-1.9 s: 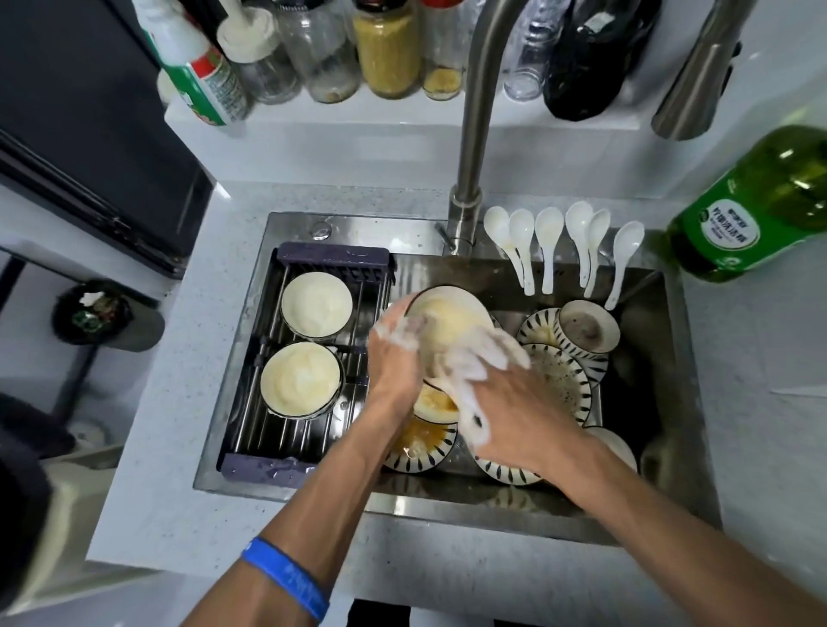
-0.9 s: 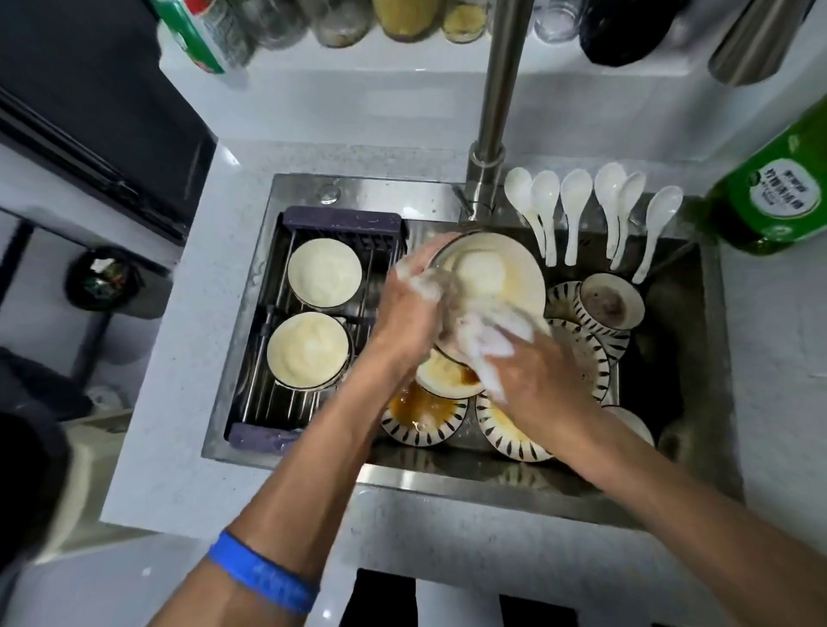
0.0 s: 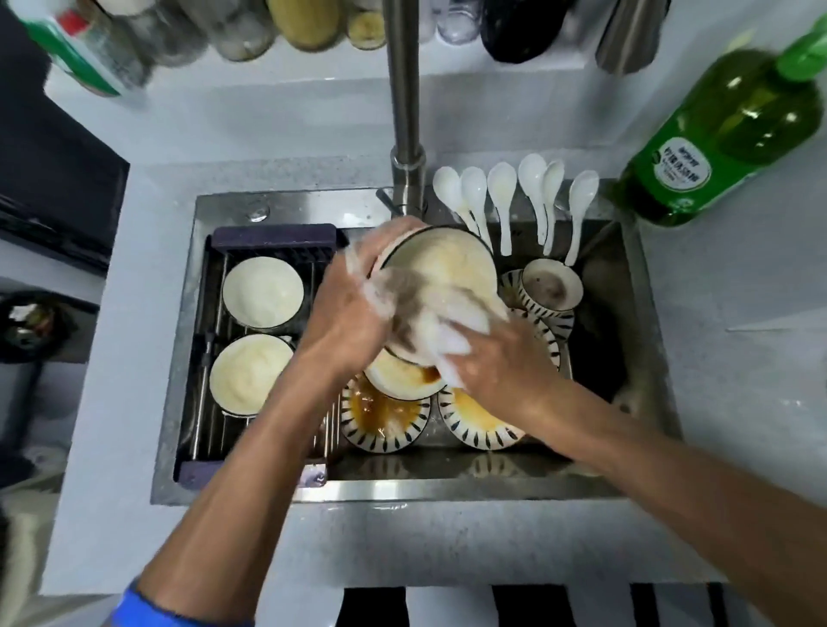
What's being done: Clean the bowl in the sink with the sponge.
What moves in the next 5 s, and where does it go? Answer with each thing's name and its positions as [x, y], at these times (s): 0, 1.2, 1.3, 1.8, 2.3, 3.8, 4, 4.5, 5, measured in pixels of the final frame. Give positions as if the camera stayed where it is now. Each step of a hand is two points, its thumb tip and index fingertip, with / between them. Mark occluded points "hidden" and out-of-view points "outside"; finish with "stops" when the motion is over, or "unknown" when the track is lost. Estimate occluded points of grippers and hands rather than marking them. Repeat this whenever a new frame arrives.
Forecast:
yellow sponge: [446, 314] [492, 294] [492, 310] [403, 201] [414, 208] [404, 276] [469, 346] [596, 363] [606, 369]
white bowl with dark rim: [434, 284] [409, 271] [425, 286] [395, 246] [392, 256] [306, 282] [296, 274] [265, 276] [265, 276]
white bowl with dark rim: [563, 418] [563, 418] [563, 418] [563, 418] [563, 418] [563, 418] [563, 418] [599, 408] [594, 371]
left hand: [407, 270]/[430, 210] [346, 237]/[399, 250] [390, 241]/[422, 258] [425, 289]/[408, 284] [426, 312]/[414, 276] [286, 314]/[282, 302] [279, 307]/[280, 304] [536, 408]/[531, 406] [509, 378]/[499, 341]
right hand: [443, 349]/[424, 335] [427, 283]/[429, 253] [460, 229]/[461, 244] [374, 205]/[348, 192] [384, 194]/[374, 181] [386, 273]/[402, 248] [457, 324]/[467, 312] [589, 334]/[585, 331] [597, 361]/[597, 336]

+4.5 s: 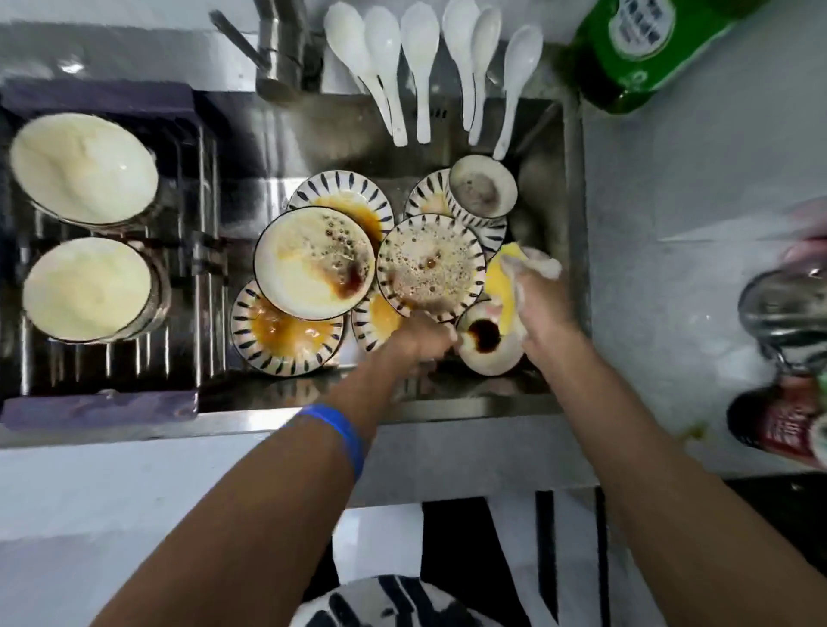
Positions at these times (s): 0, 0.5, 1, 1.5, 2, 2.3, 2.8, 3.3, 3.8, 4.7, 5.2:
yellow sponge: [507, 284] [514, 290] [481, 318] [496, 304] [466, 273] [336, 193] [280, 222] [328, 201] [278, 175] [239, 187] [237, 107]
white bowl with dark rim: [488, 337] [462, 294] [405, 231] [447, 253] [363, 154] [149, 122] [0, 121] hidden hidden hidden hidden
left hand: [444, 334]/[441, 332] [411, 302]/[402, 258] [373, 269]/[385, 205] [417, 276]/[415, 237] [333, 245]/[382, 151] [277, 197]/[281, 136] [241, 185]/[244, 137] [190, 79]/[217, 27] [133, 110]/[160, 11] [77, 36]/outside outside
right hand: [501, 250]/[500, 246] [505, 281]/[509, 252] [473, 303]/[483, 277] [497, 290]/[504, 267] [459, 264]/[475, 245] [323, 252]/[321, 237] [261, 245]/[256, 229] [344, 334]/[317, 279] [306, 304]/[288, 274] [257, 247]/[241, 235] [187, 153]/[235, 167]

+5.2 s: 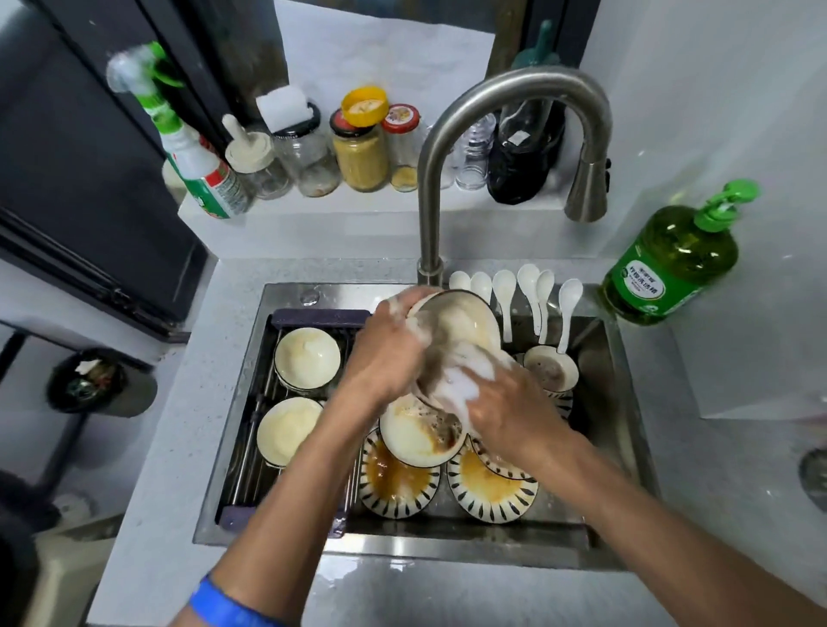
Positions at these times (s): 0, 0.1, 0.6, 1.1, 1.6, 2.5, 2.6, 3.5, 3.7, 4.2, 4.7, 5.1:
yellow sponge: [460, 367] [461, 365] [443, 397] [496, 360] [490, 373] [405, 365] [411, 377] [553, 476] [553, 477] [555, 462] [458, 393] [451, 402]
white bowl with dark rim: [455, 334] [460, 321] [456, 345] [450, 391] [458, 376] [396, 408] [348, 410] [288, 429] stops
blue-striped bowl: [550, 370] [550, 370] [550, 370] [550, 370] [550, 370] [550, 370] [550, 370] [549, 375] [536, 373] [492, 388] [469, 384] [457, 380]
left hand: [435, 333]/[457, 298] [425, 329]/[441, 288] [425, 313]/[444, 327] [467, 382]/[464, 384] [477, 426]/[471, 387] [342, 414]/[339, 377] [320, 441]/[305, 403] [534, 378]/[526, 378] [521, 382]/[512, 370] [456, 398]/[485, 351] [445, 373]/[443, 361] [427, 362]/[422, 348]
right hand: [445, 386]/[450, 387] [457, 394]/[454, 384] [433, 421]/[435, 391] [484, 344]/[479, 333] [482, 401]/[490, 349] [388, 374]/[398, 347] [401, 380]/[405, 357] [540, 463]/[538, 448] [555, 456]/[549, 443] [545, 445]/[552, 431] [454, 411]/[454, 407] [463, 408]/[460, 396]

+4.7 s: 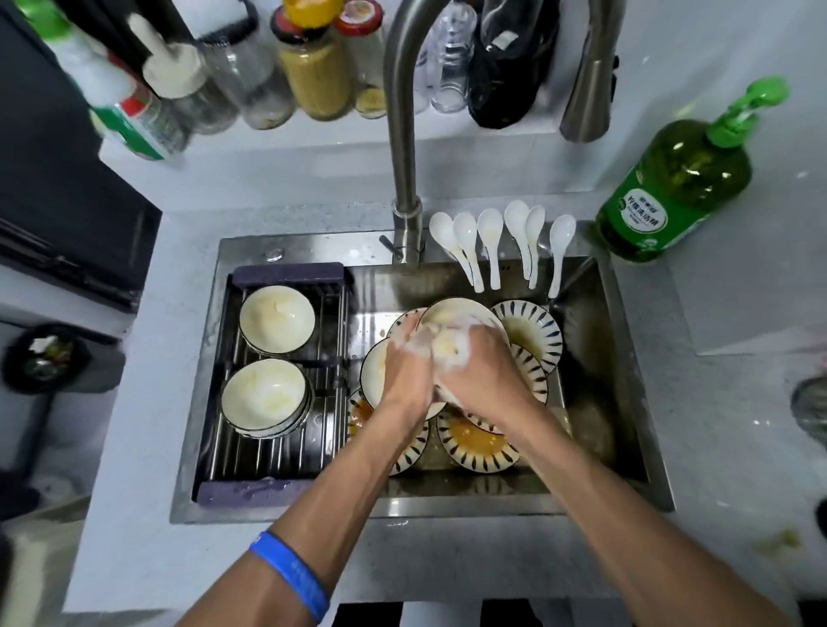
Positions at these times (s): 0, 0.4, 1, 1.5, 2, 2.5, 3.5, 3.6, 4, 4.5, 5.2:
yellow sponge: [448, 346] [442, 356] [414, 298] [437, 360] [425, 346] [438, 349] [535, 283] [518, 238] [519, 204] [543, 196] [480, 352]
blue-striped bowl: [460, 336] [447, 333] [417, 336] [421, 327] [416, 306] [422, 323] [451, 294] [480, 284] [478, 231] [465, 235] [434, 329]
left hand: [433, 325]/[430, 313] [412, 314]/[406, 298] [409, 291]/[403, 281] [387, 319]/[384, 292] [386, 313]/[391, 276] [400, 295]/[407, 265] [517, 316]/[490, 279] [525, 334]/[511, 306] [517, 314]/[526, 274] [497, 313]/[495, 316] [392, 339]/[379, 274]
right hand: [446, 366]/[445, 362] [455, 362]/[451, 350] [437, 335]/[431, 323] [434, 418]/[431, 404] [437, 405]/[433, 395] [450, 406]/[444, 392] [523, 245]/[509, 225] [517, 218]/[520, 232] [507, 168]/[469, 167] [482, 221]/[508, 164] [473, 307]/[498, 271]

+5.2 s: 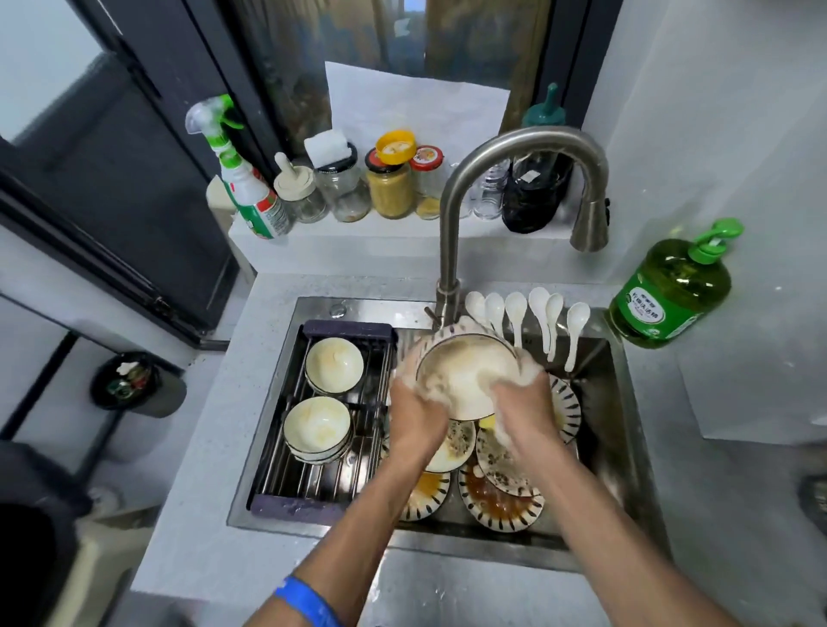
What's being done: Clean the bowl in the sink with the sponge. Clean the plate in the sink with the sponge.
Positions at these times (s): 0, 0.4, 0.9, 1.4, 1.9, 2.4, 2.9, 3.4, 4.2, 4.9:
yellow sponge: [501, 394] [467, 336] [501, 446] [518, 482] [537, 451] [462, 366] [464, 362] [457, 381] [452, 348] [466, 376]
blue-striped bowl: [467, 371] [440, 378] [343, 354] stops
white deep plate with dark rim: [443, 440] [443, 440] [443, 440] [440, 429] [444, 397] [450, 352] [447, 360] [450, 367] [474, 374] [461, 345]
left hand: [434, 375]/[429, 327] [398, 378]/[379, 343] [331, 380]/[335, 380] [428, 448]/[422, 455] [425, 432]/[420, 400] [423, 339]/[430, 342] [410, 333]/[426, 344] [417, 340]/[432, 357] [434, 335]/[450, 346] [441, 330]/[433, 308]
right hand: [498, 358]/[520, 333] [452, 349]/[465, 328] [482, 430]/[494, 425] [508, 461]/[516, 459] [512, 451]/[519, 442] [448, 406]/[444, 379] [460, 396]/[455, 366] [454, 388]/[450, 366] [467, 395]/[461, 359] [463, 412]/[454, 399]

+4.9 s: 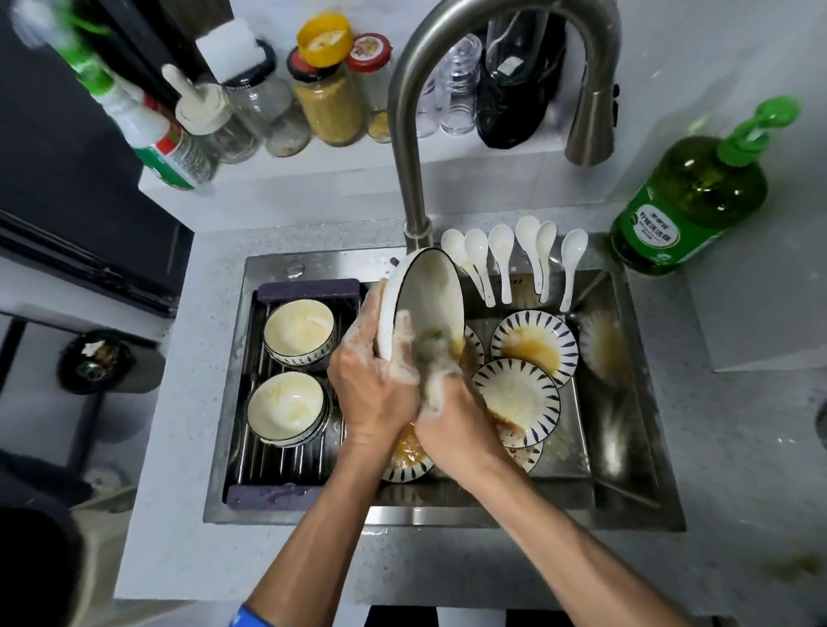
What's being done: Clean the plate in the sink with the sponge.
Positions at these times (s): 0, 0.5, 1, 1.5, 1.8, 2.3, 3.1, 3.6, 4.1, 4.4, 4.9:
yellow sponge: [437, 354] [407, 352] [402, 358] [399, 358] [481, 324] [488, 296] [497, 332] [458, 374] [504, 293] [477, 290] [525, 399]
white deep plate with dark rim: [424, 323] [423, 342] [406, 347] [403, 339] [406, 357] [392, 328] [409, 364] [436, 350] [448, 341] [445, 354] [475, 322]
left hand: [394, 310]/[384, 280] [374, 306]/[357, 281] [353, 312]/[338, 285] [350, 313]/[335, 282] [359, 343]/[339, 309] [323, 336]/[298, 311] [350, 355]/[351, 343] [432, 356]/[427, 342] [461, 374]/[439, 353] [451, 372]/[450, 347] [443, 358]/[414, 325]
right hand: [437, 398]/[425, 384] [419, 381]/[405, 345] [412, 388]/[400, 357] [404, 378]/[393, 336] [445, 383]/[458, 344] [444, 316]/[449, 288] [459, 339]/[447, 313] [459, 417]/[447, 371] [493, 331]/[489, 299] [476, 321]/[470, 279] [502, 386]/[502, 363]

